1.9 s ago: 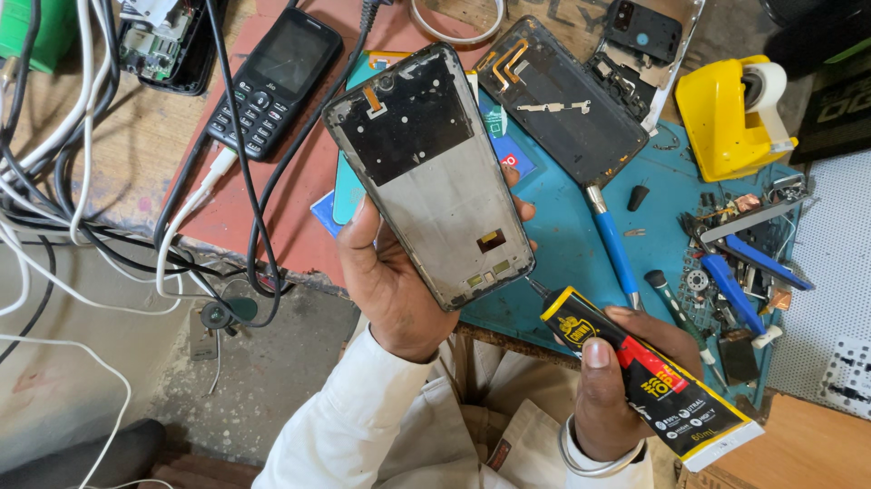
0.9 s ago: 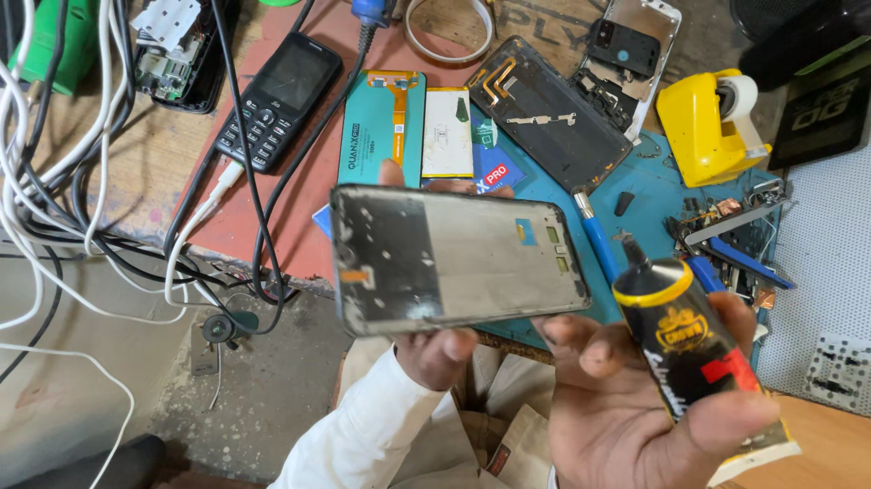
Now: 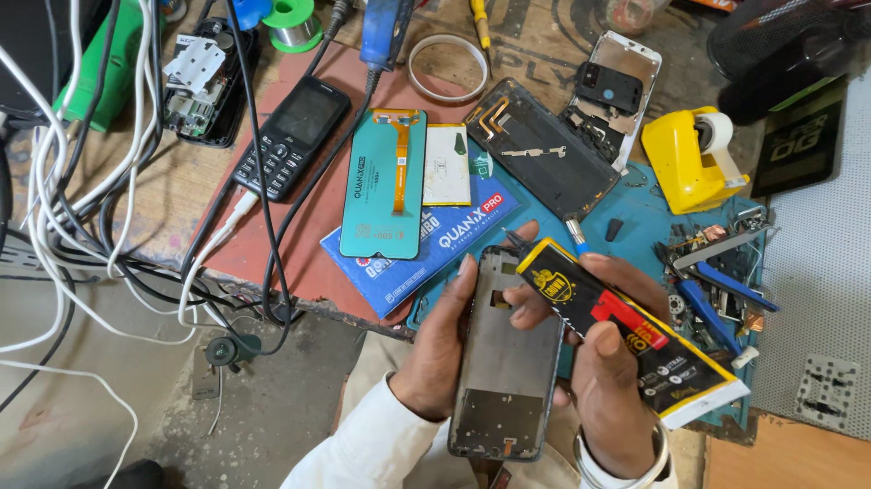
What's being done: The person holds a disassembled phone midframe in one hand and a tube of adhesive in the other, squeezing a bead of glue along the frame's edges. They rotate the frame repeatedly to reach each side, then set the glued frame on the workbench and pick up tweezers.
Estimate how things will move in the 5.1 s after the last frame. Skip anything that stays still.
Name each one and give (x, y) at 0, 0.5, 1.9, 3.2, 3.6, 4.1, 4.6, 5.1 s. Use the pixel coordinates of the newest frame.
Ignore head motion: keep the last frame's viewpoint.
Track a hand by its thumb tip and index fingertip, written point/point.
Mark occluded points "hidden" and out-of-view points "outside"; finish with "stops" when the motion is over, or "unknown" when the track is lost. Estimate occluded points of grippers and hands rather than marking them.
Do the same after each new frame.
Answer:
black and yellow glue tube: (626, 330) (591, 364) (587, 371) (602, 376) (603, 376) (612, 376) stops
left hand: (456, 256)/(531, 233) (452, 269)/(521, 243) (443, 276)/(515, 249) (445, 280)/(515, 253) stops
right hand: (611, 333)/(594, 262) (541, 350)/(588, 306) (535, 344)/(571, 316) (550, 347)/(582, 316) (555, 347)/(587, 316) (563, 350)/(596, 320) stops

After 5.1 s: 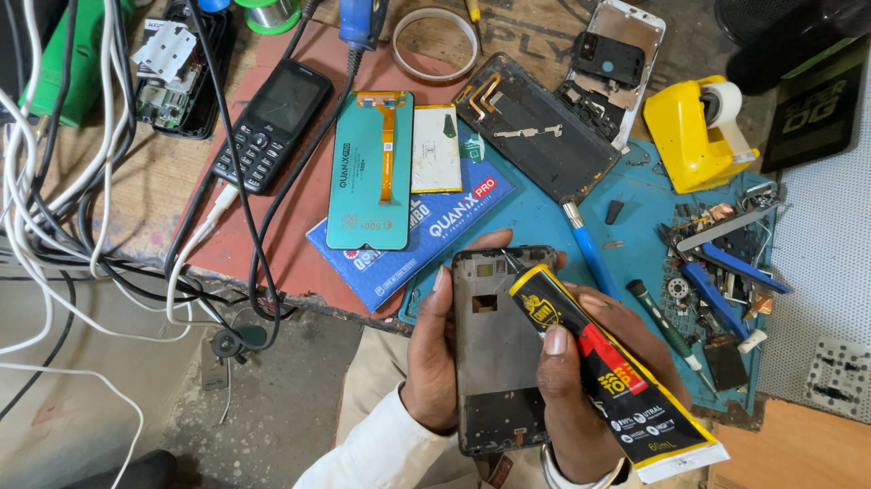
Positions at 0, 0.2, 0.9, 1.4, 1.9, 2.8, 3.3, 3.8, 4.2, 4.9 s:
grey and black phone midframe: (506, 350) (507, 351) (507, 350) (506, 351) (507, 350) (502, 343) (504, 313) stops
black and yellow glue tube: (612, 368) (622, 368) (625, 369) (630, 369) (646, 369) (708, 354) (749, 330) (738, 322) (737, 319) (739, 326)
left hand: (435, 271)/(508, 234) (436, 270)/(507, 234) (436, 272)/(504, 236) (438, 270)/(504, 235) (437, 268)/(504, 233) (436, 256)/(508, 224) (482, 218)/(549, 221) stops
right hand: (558, 340)/(593, 310) (568, 334)/(604, 310) (572, 338)/(611, 315) (576, 335)/(616, 315) (593, 335)/(633, 312) (671, 314)/(712, 295) (699, 283)/(742, 277) (677, 278)/(714, 274) (671, 278)/(716, 268) (677, 277)/(726, 271)

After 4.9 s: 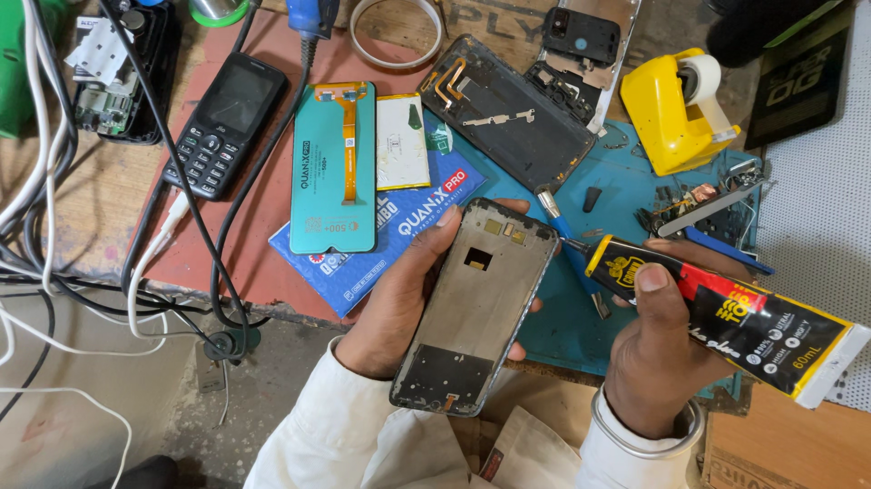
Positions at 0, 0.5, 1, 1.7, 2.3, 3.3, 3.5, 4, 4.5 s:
grey and black phone midframe: (475, 308) (475, 307) (474, 308) (468, 295) stops
black and yellow glue tube: (721, 314) (716, 310) (720, 316) (727, 326) (705, 273) (683, 283) (684, 286) (704, 268) (654, 284)
left hand: (443, 212)/(517, 208) (441, 210)/(517, 211) (440, 208)/(513, 211) (415, 202)/(489, 184) (408, 202)/(482, 178) stops
right hand: (656, 264)/(707, 256) (652, 268)/(703, 260) (654, 273)/(693, 269) (671, 269)/(708, 268) (648, 243)/(673, 233) (616, 248)/(652, 236) (614, 256)/(651, 244) (659, 237)/(700, 199) (606, 251)/(655, 220)

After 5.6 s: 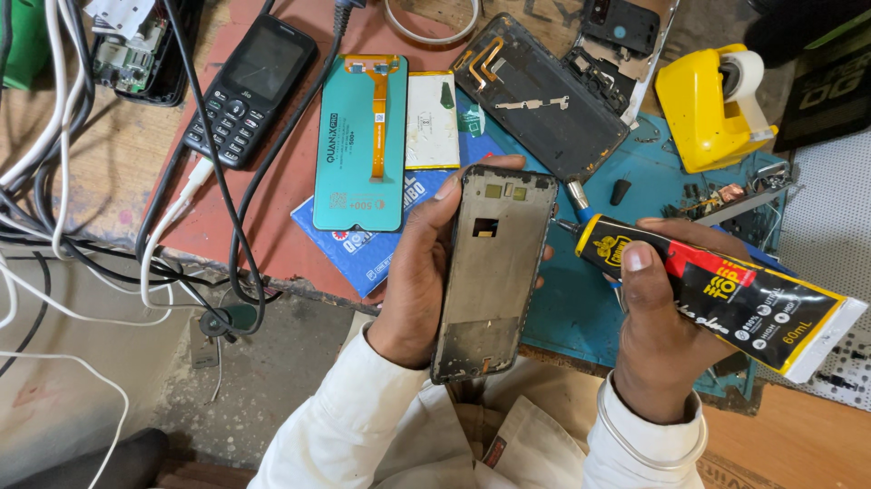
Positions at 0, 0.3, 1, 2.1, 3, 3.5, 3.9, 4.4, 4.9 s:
black and yellow glue tube: (708, 291) (709, 293) (710, 299) (708, 307) (710, 300) (751, 310) (692, 325) (684, 330) (685, 331)
left hand: (445, 183)/(516, 161) (446, 182)/(516, 160) (444, 180)/(512, 158) (442, 182)/(512, 157) (443, 182)/(511, 159) (438, 180)/(511, 157) (429, 173)/(522, 177) stops
right hand: (639, 248)/(667, 237) (637, 253)/(671, 242) (632, 260)/(661, 250) (626, 271)/(662, 263) (631, 259)/(668, 251) (690, 261)/(704, 254) (635, 279)/(668, 260) (619, 290)/(641, 277) (618, 294)/(640, 281)

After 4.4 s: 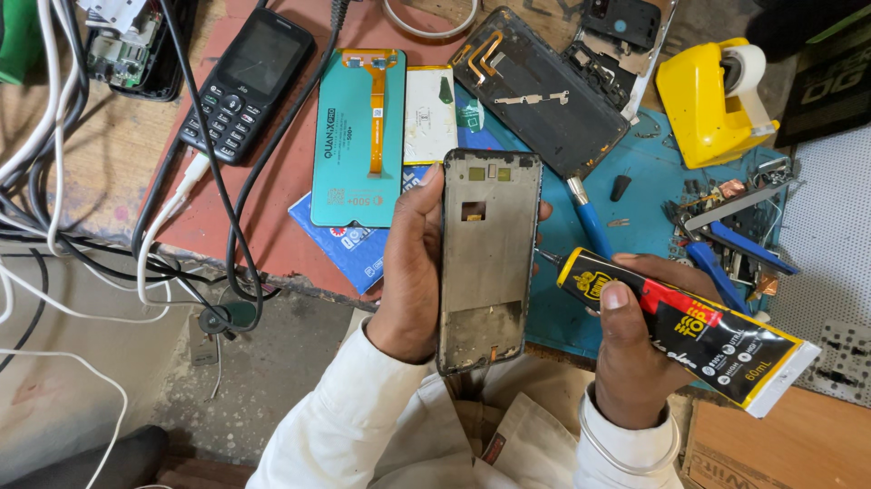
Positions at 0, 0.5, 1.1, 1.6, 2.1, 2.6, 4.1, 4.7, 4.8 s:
grey and black phone midframe: (489, 261) (487, 261) (488, 261) (489, 261) (489, 261) (488, 245) (481, 201) stops
black and yellow glue tube: (680, 326) (681, 327) (681, 326) (686, 334) (683, 334) (698, 347) (654, 376) stops
right hand: (615, 286)/(638, 273) (614, 290)/(637, 277) (616, 287)/(640, 274) (614, 293)/(638, 282) (614, 293)/(636, 282) (652, 310)/(674, 292) (586, 337)/(620, 327) (591, 338)/(637, 326) (589, 336)/(640, 324)

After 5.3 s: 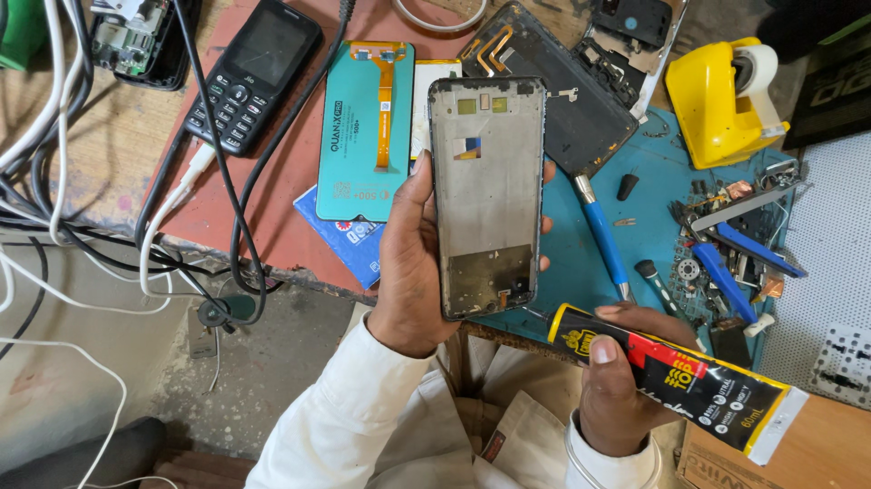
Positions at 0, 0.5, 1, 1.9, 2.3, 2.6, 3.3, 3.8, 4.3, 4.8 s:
black and yellow glue tube: (672, 378) (665, 379) (679, 379) (681, 376) (717, 365) (700, 366) (674, 338) (523, 320) (516, 321) (530, 330)
left hand: (414, 158)/(511, 137) (414, 158)/(510, 138) (414, 156)/(511, 139) (416, 155)/(509, 138) (436, 152)/(526, 147) (439, 158)/(531, 152) (430, 161)/(518, 149) (427, 161)/(518, 151) (423, 159)/(515, 144) (408, 161)/(502, 142)
right hand: (607, 332)/(666, 324) (602, 339)/(663, 326) (613, 334)/(640, 328) (620, 331)/(646, 324) (650, 330)/(681, 315) (631, 336)/(658, 322) (647, 347)/(736, 307) (630, 299)/(632, 254) (540, 332)/(558, 265) (531, 314)/(576, 264)

